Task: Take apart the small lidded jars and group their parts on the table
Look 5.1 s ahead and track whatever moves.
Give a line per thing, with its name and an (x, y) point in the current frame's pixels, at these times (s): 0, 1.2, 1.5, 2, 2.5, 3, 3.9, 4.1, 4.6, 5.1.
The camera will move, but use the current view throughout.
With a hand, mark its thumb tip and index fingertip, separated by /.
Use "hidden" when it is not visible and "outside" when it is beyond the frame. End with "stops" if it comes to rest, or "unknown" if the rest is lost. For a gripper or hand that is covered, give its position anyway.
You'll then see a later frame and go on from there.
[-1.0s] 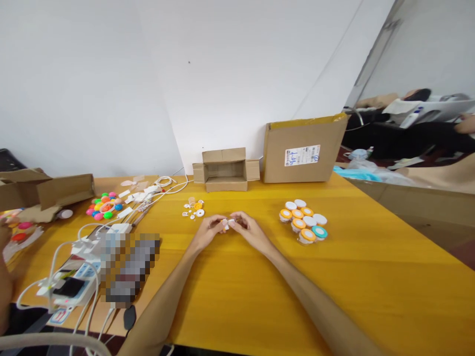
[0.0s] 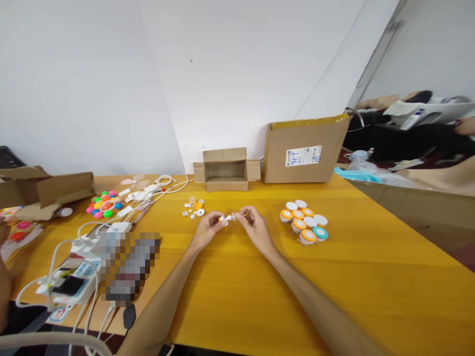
clear plastic jar cap: (235, 216) (233, 200) stops
left hand: (230, 223)/(224, 219) (227, 231)/(228, 224) (227, 231)/(229, 224) (232, 229)/(227, 220) (233, 230)/(227, 221) (232, 234)/(230, 225) (233, 234)/(233, 228) stops
right hand: (236, 214)/(238, 213) (230, 204)/(228, 195) (229, 204)/(226, 195) (230, 221)/(226, 215) (230, 225)/(226, 227) (229, 227)/(225, 230) stops

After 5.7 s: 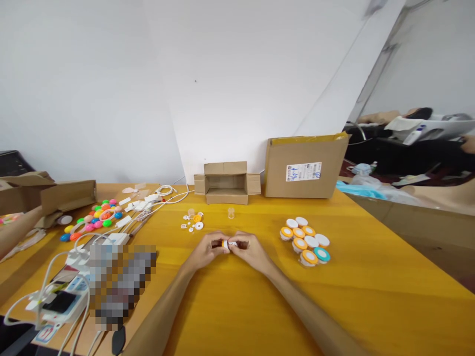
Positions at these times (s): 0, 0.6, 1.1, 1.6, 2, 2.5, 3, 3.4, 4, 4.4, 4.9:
white and orange jar base: (226, 246) (223, 242) (223, 242) (218, 242) stops
small white plastic insert: (232, 244) (235, 237) (236, 235) (234, 236) (229, 242) stops
left hand: (231, 251)/(233, 246) (227, 249)/(226, 241) (227, 248)/(227, 237) (222, 245)/(227, 238) (229, 240)/(231, 241) (228, 239)/(231, 238) (226, 236)/(229, 237) (227, 238)/(228, 237) (228, 240)/(230, 240) stops
right hand: (227, 245)/(225, 249) (232, 238)/(227, 234) (233, 236)/(228, 235) (231, 239)/(227, 231) (228, 245)/(227, 242) (228, 240)/(229, 238) (229, 236)/(229, 245) (230, 235)/(235, 248) stops

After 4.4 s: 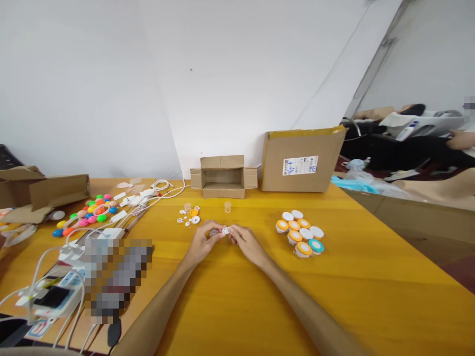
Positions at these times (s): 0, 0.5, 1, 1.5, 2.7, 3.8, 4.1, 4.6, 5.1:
small white plastic insert: (225, 230) (225, 232) (226, 231) (232, 221) (226, 227) (229, 225) (236, 219) (232, 223) (231, 222)
left hand: (224, 232)/(226, 232) (226, 235)/(228, 231) (226, 234)/(228, 231) (228, 237)/(233, 236) (224, 229)/(227, 229) (225, 231)/(229, 228) (226, 240)/(231, 237) (222, 238)/(225, 231) (213, 238)/(219, 227)
right hand: (228, 227)/(231, 241) (227, 227)/(230, 241) (228, 227)/(231, 242) (234, 219)/(231, 232) (225, 228)/(223, 237) (232, 222)/(233, 240) (237, 219)/(236, 226) (236, 228)/(231, 225) (225, 237)/(218, 229)

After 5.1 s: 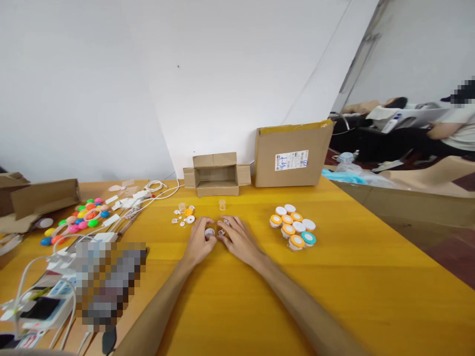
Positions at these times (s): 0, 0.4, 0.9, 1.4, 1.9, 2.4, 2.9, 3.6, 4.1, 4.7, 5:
small white plastic insert: (226, 221) hidden hidden hidden (223, 209) hidden hidden (223, 208) stops
small white plastic ring: (219, 221) (219, 220) (217, 215) (216, 210) stops
tiny white plastic piece: (221, 232) hidden hidden hidden hidden hidden hidden (221, 214) stops
left hand: (208, 237)/(214, 225) (209, 236)/(215, 226) (209, 237)/(217, 228) (210, 237)/(217, 229) (209, 241)/(216, 230) (210, 239)/(216, 230) (213, 238)/(219, 231) (215, 237)/(217, 226) stops
right hand: (221, 235)/(213, 227) (221, 230)/(211, 225) (221, 223)/(213, 216) (222, 218)/(211, 213) (224, 220)/(214, 217) (219, 221)/(212, 216) (219, 221)/(213, 218) (221, 218)/(215, 220) (216, 231)/(212, 236) (214, 232)/(215, 234) (214, 232)/(216, 232)

